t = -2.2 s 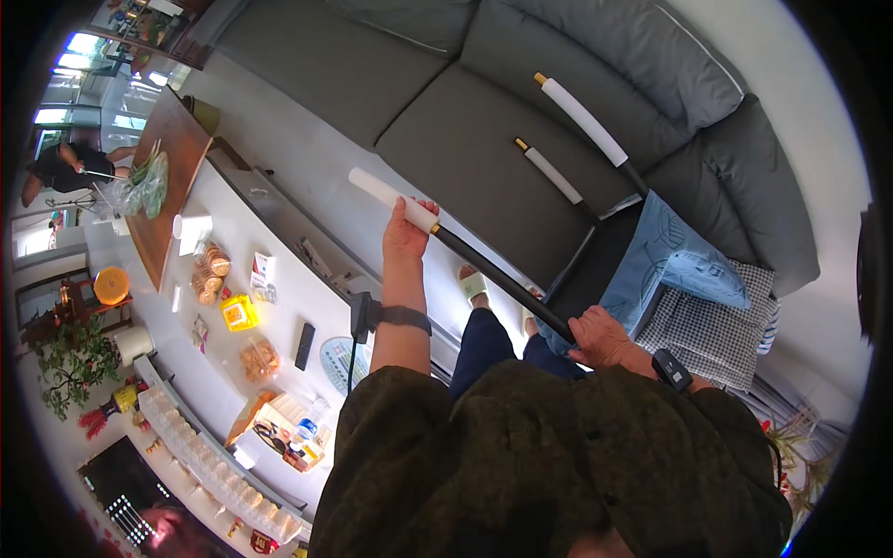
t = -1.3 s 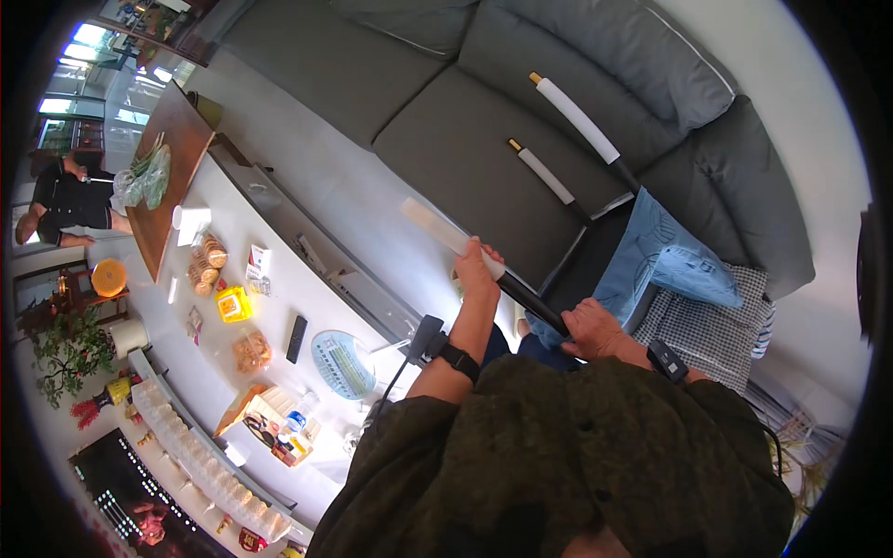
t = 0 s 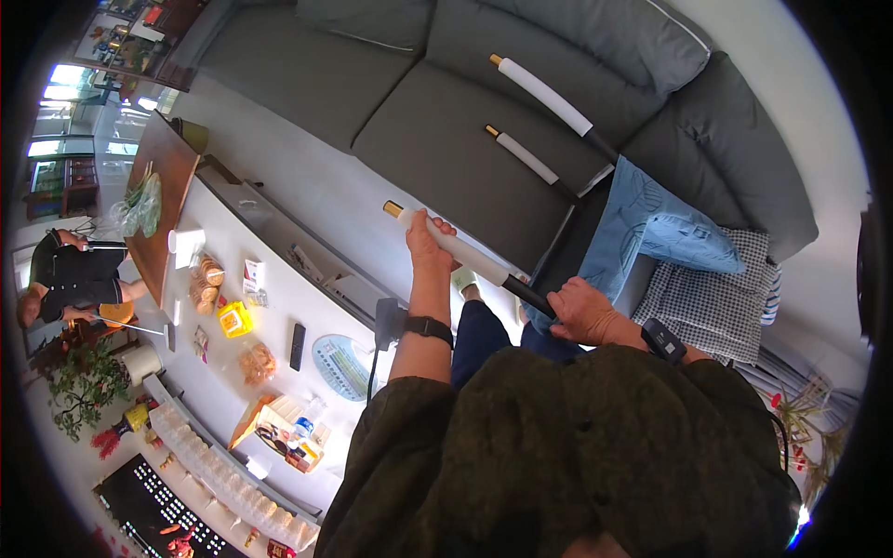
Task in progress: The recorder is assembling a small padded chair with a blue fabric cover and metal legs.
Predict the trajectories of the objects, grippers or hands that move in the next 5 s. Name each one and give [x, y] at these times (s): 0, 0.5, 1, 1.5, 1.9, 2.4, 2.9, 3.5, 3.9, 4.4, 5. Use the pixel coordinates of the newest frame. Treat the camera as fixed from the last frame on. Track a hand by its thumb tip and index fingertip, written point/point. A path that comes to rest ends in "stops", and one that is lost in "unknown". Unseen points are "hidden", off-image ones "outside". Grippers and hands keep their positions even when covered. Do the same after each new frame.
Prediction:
padded chair with blue cover and metal legs: [611, 240] [612, 240] [612, 237] [608, 240] [614, 244] [616, 237] [614, 242] [622, 245] [628, 231] [633, 234] [632, 245]
white chair leg sleeve: [455, 247] [457, 250] [459, 254] [459, 255] [464, 254] [462, 252] [463, 257] [475, 262] [464, 259] [473, 253] [474, 262]
left hand: [422, 210]/[424, 218] [423, 209]/[428, 219] [433, 215]/[436, 221] [430, 214]/[434, 224] [443, 216]/[435, 225] [440, 217]/[436, 222] [464, 229]/[458, 233] [503, 249]/[491, 252] [497, 252]/[491, 259] [499, 242]/[486, 253] [465, 225]/[465, 229]
right hand: [555, 329]/[559, 308] [556, 329]/[559, 308] [561, 327]/[563, 307] [556, 325]/[559, 305] [558, 327]/[561, 305] [554, 327]/[558, 305] [559, 326]/[559, 302] [570, 317]/[567, 287] [568, 301]/[570, 281] [571, 297]/[575, 279] [573, 294]/[572, 276]

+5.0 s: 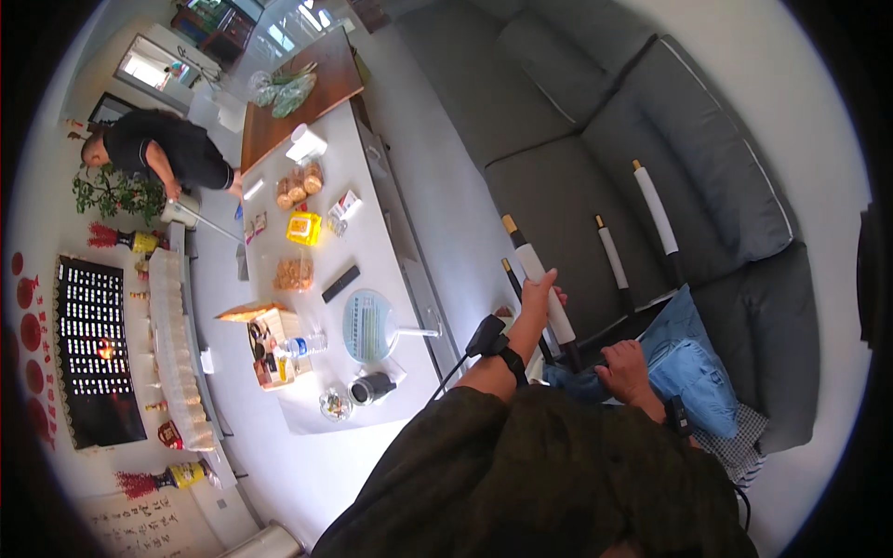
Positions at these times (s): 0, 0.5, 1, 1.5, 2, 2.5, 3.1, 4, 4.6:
padded chair with blue cover and metal legs: [664, 346] [653, 358] [633, 343] hidden hidden hidden hidden hidden hidden
black remote control: [340, 283] [340, 283] [340, 283] [340, 283] [340, 283] [345, 284] [359, 288] [293, 398] [313, 393]
left hand: [547, 271]/[543, 276] [459, 365]/[465, 364] [424, 367]/[431, 366] [393, 411]/[401, 407] [402, 444]/[408, 438] [412, 463]/[418, 455] [397, 428]/[405, 420] [263, 414]/[267, 384] [285, 399]/[289, 386]
right hand: [598, 369]/[605, 354] [603, 366]/[607, 350] [568, 323]/[563, 300] [491, 314]/[481, 300] [404, 279]/[394, 272] [369, 272]/[356, 266] [381, 289]/[379, 277] [334, 409]/[327, 391] [342, 409]/[337, 390]

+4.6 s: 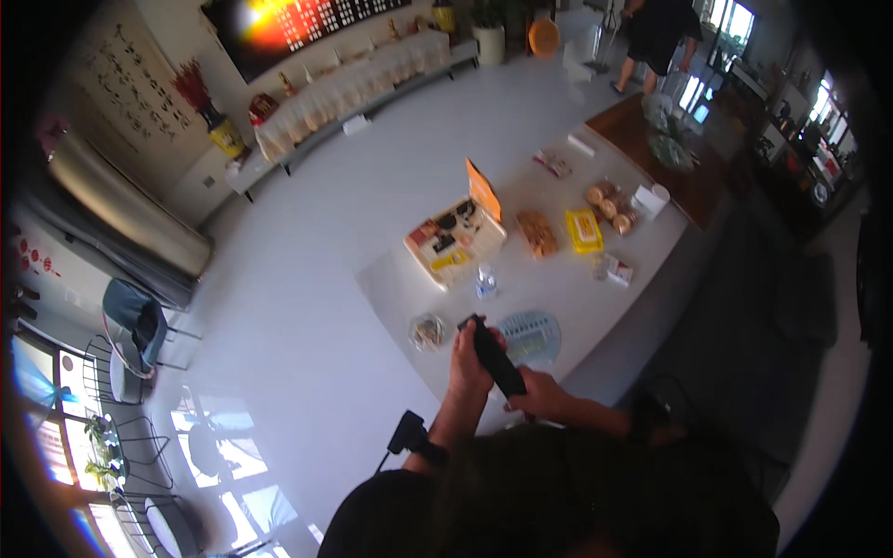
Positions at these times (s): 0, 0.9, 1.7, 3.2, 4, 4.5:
black remote control: [494, 357] [470, 340] [518, 385] [533, 313] stops
left hand: [468, 324]/[481, 320] [445, 297]/[461, 299] [515, 365]/[514, 372] [439, 417]/[448, 417] [506, 410]/[510, 415] [534, 440]/[533, 447]
right hand: [507, 407]/[515, 387] [555, 419]/[562, 411] [526, 422]/[538, 405] [564, 416]/[572, 401] [580, 531]/[596, 534] [578, 517]/[588, 522]

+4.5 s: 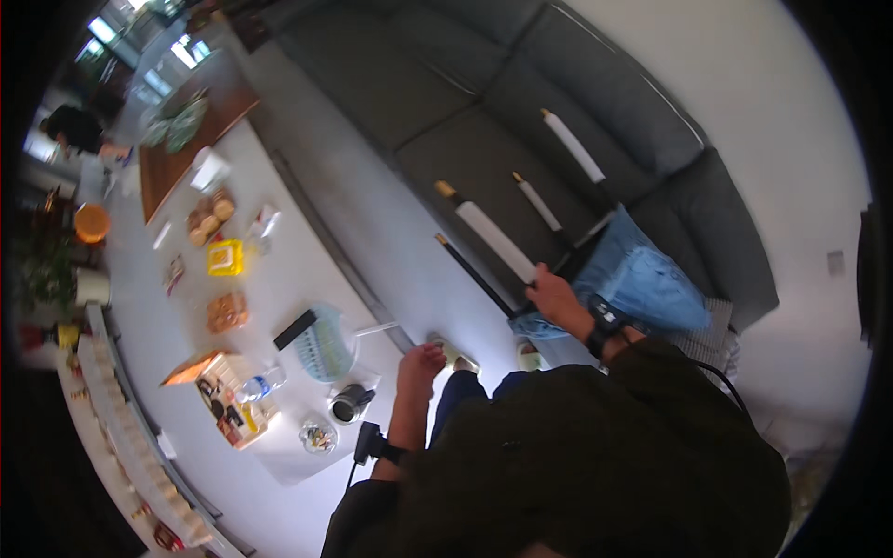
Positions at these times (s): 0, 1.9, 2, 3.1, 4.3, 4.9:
padded chair with blue cover and metal legs: [614, 272] [590, 260] [587, 260] [625, 311] [607, 411] [591, 434]
white chair leg sleeve: [498, 241] [492, 249] [487, 253] [534, 337] [477, 500] [482, 536]
left hand: [421, 348]/[432, 346] [493, 296]/[479, 304] [490, 298]/[477, 305] [510, 362]/[502, 361] [508, 470]/[504, 466] [517, 494]/[513, 489]
right hand: [531, 290]/[540, 276] [683, 323]/[691, 305] [682, 322]/[690, 305] [738, 357]/[743, 345] [739, 412]/[740, 408] [737, 388]/[738, 386]

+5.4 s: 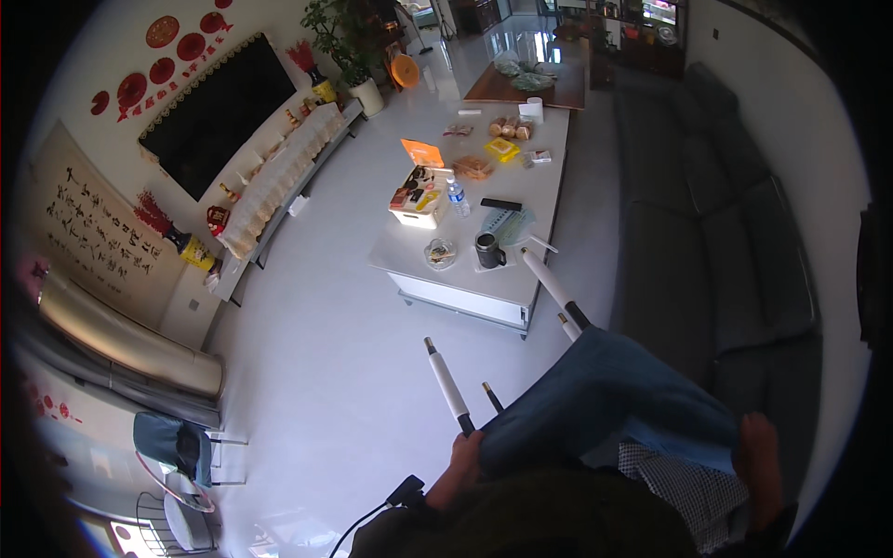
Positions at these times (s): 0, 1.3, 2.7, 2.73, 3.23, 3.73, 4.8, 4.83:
padded chair with blue cover and metal legs: [600, 391] [461, 387] [322, 367] [318, 365] [272, 341] [261, 319] [230, 265] [229, 266]
white chair leg sleeve: [448, 384] [345, 432] [290, 464] [287, 461] [253, 432] [235, 399] [200, 320] [200, 320]
left hand: [481, 432]/[481, 435] [399, 459]/[404, 462] [347, 461]/[353, 463] [345, 459]/[351, 460] [314, 431]/[317, 435] [293, 410]/[288, 409] [242, 337]/[237, 333] [241, 336]/[237, 333]
right hand: [744, 448]/[746, 437] [632, 378]/[625, 371] [384, 262]/[380, 264] [381, 259]/[376, 261] [307, 246]/[302, 249] [281, 241]/[279, 241] [250, 201]/[248, 202] [249, 201]/[247, 202]

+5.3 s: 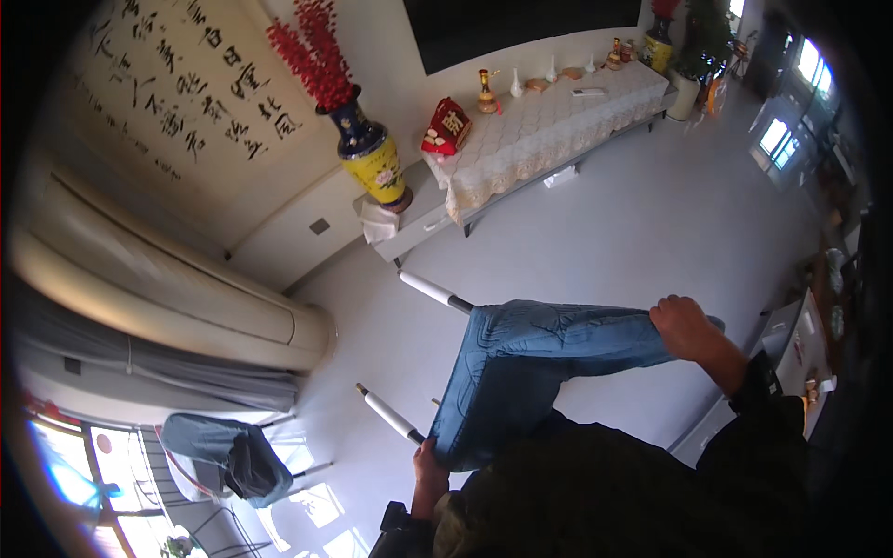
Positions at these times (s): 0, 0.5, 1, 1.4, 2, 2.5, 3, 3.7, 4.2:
padded chair with blue cover and metal legs: [522, 356] [542, 308] [520, 320] [507, 322] [511, 325] [509, 325] [491, 305] [481, 277] [481, 271]
white chair leg sleeve: [388, 414] [405, 294] [420, 275] [412, 278] [418, 282] [418, 284] [408, 268] hidden hidden
left hand: [445, 455]/[436, 439] [429, 346]/[430, 349] [432, 321]/[430, 326] [426, 321]/[423, 328] [428, 326]/[424, 332] [425, 327]/[423, 334] [401, 314]/[395, 313] [522, 324]/[527, 310] [557, 318]/[547, 297]
right hand: [668, 323]/[665, 320] [675, 343]/[672, 336] [636, 364]/[636, 358] [611, 362]/[613, 355] [603, 365]/[606, 362] [593, 364]/[596, 363] [574, 335]/[582, 329] [540, 253]/[547, 229] [571, 290]/[581, 268]

